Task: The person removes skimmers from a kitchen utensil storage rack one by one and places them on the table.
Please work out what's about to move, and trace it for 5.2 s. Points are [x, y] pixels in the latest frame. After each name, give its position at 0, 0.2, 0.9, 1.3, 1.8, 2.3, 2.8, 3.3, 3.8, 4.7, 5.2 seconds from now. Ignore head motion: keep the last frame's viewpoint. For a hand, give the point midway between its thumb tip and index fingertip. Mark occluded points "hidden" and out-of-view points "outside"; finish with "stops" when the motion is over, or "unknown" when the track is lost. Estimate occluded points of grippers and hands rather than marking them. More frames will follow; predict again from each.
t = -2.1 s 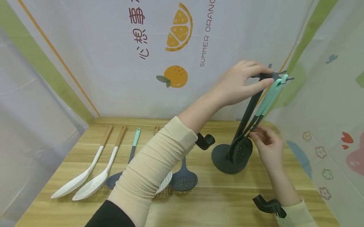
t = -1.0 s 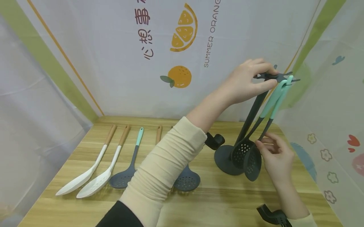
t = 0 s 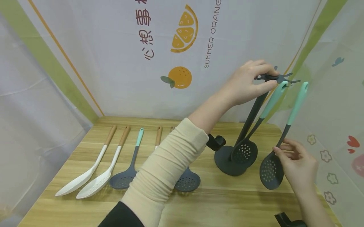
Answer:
gray oval skimmer with mint handle: [286, 131] [282, 133] [271, 147] [266, 152] [265, 158] [262, 160] [260, 160] [258, 163] [258, 163] [260, 164] [264, 167]
right hand: [277, 145] [277, 145] [272, 150] [267, 155] [265, 159] [262, 162] [259, 160] [258, 161] [257, 162] [257, 162] [259, 155]

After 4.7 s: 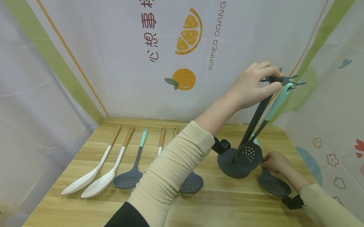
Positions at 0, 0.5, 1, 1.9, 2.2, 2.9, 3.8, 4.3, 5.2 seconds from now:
gray perforated ladle with mint handle: [264, 124] [264, 124] [264, 124] [264, 124] [264, 124] [265, 124] [268, 124] [270, 125] [284, 126]
right hand: [261, 164] [263, 158] [262, 151] [265, 136] [261, 138] [251, 140] [256, 140] [259, 142] [273, 143]

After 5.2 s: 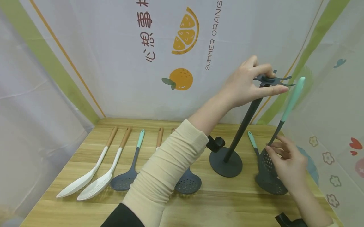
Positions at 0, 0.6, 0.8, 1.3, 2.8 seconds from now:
gray perforated ladle with mint handle: [280, 125] [284, 128] [284, 130] [289, 136] [291, 152]
right hand: [270, 143] [278, 143] [280, 144] [286, 146] [293, 157]

